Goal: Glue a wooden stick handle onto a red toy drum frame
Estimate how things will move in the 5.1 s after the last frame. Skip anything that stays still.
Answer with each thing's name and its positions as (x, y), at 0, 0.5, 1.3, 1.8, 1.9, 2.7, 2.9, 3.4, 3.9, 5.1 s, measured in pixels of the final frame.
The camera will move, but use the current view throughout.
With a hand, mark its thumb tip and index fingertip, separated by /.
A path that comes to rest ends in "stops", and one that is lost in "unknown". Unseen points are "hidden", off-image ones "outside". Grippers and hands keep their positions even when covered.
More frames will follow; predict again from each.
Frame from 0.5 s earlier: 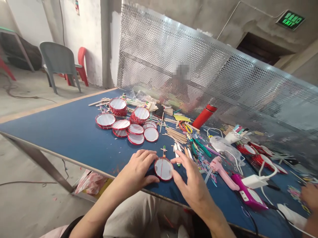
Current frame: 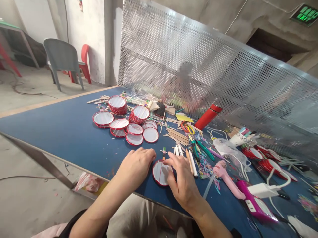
white marker with green end: (177, 151) (177, 151) (177, 151) (177, 151) (177, 151) (177, 151) (177, 151) (177, 151) (179, 155) (178, 166)
orange-brown pen-shaped tool: (189, 160) (189, 160) (189, 160) (189, 160) (189, 160) (187, 155) (192, 152) (167, 137) stops
left hand: (152, 157)/(154, 162) (157, 160)/(158, 162) (158, 160)/(158, 163) (157, 161)/(159, 163) (157, 160)/(159, 163) (156, 161)/(158, 162) (157, 162)/(159, 162) (156, 161)/(158, 161) (156, 162)/(158, 163) (157, 164)/(159, 163)
right hand: (172, 171)/(168, 153) (171, 171)/(168, 153) (169, 172)/(166, 155) (170, 172)/(166, 155) (169, 172)/(167, 155) (190, 161)/(190, 164) (192, 157)/(194, 161) (188, 151)/(188, 156) (180, 156)/(181, 158) (174, 163)/(170, 168)

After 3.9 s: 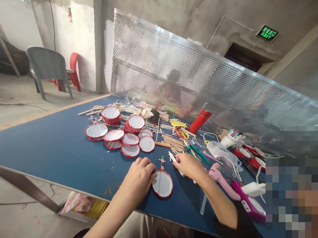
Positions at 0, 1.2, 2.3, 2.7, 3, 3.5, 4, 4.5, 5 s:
white marker with green end: (175, 163) (176, 175) (176, 167) (174, 165) (175, 164) (173, 166) (175, 167) (179, 177) (179, 178)
right hand: (176, 163)/(178, 165) (171, 172)/(169, 177) (175, 166)/(173, 164) (174, 164)/(172, 162) (174, 165)/(171, 162) (173, 165)/(171, 163) (174, 166)/(172, 163) (178, 176)/(176, 176) (177, 176)/(175, 178)

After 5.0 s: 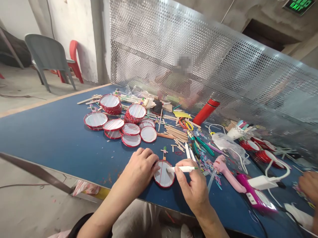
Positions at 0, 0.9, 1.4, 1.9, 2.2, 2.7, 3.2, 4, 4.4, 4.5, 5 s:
white marker with green end: (181, 169) (180, 171) (174, 173) (179, 172) (182, 169) (181, 169) (180, 158) (177, 155) (184, 163) (181, 166) (185, 167)
right hand: (179, 167)/(177, 169) (175, 169)/(174, 169) (170, 172)/(169, 171) (174, 171)/(171, 171) (178, 168)/(175, 170) (175, 168)/(173, 170) (178, 157)/(176, 155) (175, 155)/(173, 152) (182, 162)/(178, 162) (178, 165)/(175, 166) (180, 164)/(177, 164)

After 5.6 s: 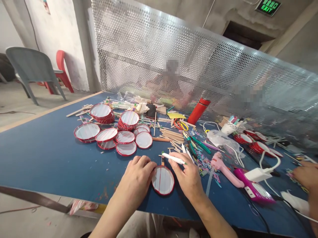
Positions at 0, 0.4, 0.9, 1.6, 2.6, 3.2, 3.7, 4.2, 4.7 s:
white marker with green end: (174, 159) (175, 159) (178, 171) (178, 175) (178, 174) (173, 179) (175, 185) (179, 173) (184, 178)
right hand: (171, 158)/(169, 155) (171, 159)/(169, 156) (175, 168)/(172, 171) (174, 173)/(172, 176) (173, 173)/(171, 175) (167, 177)/(167, 177) (168, 182)/(167, 185) (172, 171)/(171, 172) (177, 174)/(176, 179)

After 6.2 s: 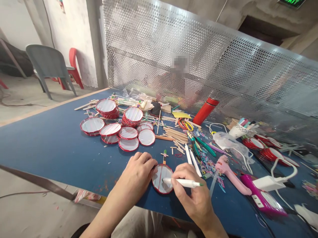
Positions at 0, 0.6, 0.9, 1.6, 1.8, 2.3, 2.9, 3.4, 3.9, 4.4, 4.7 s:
white marker with green end: (182, 182) (187, 176) (187, 177) (181, 175) (181, 177) (184, 177) (180, 176) (179, 175) (179, 175) (181, 185) (183, 175)
left hand: (155, 167)/(157, 167) (156, 167)/(158, 167) (157, 169)/(158, 166) (170, 203)/(164, 166) stops
right hand: (172, 178)/(172, 184) (176, 170)/(176, 177) (179, 171)/(178, 177) (174, 171)/(174, 174) (173, 173)/(173, 176) (174, 172)/(174, 175) (173, 172)/(172, 175) (173, 171)/(173, 174) (171, 173)/(170, 175) (170, 182)/(170, 188) (174, 172)/(172, 174)

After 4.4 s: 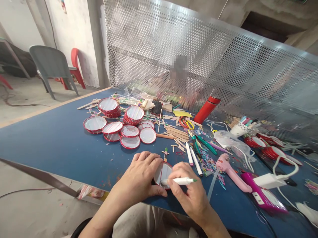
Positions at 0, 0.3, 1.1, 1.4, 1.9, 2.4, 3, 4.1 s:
white marker with green end: (181, 181) (183, 172) (180, 179) (189, 172) (186, 174) (188, 179) (186, 172) (177, 178)
right hand: (171, 178)/(171, 184) (174, 168)/(173, 171) (169, 175)/(171, 181) (178, 166)/(178, 172) (173, 170)/(174, 176) (174, 174)/(176, 182) (179, 166)/(180, 171) (170, 177)/(168, 176)

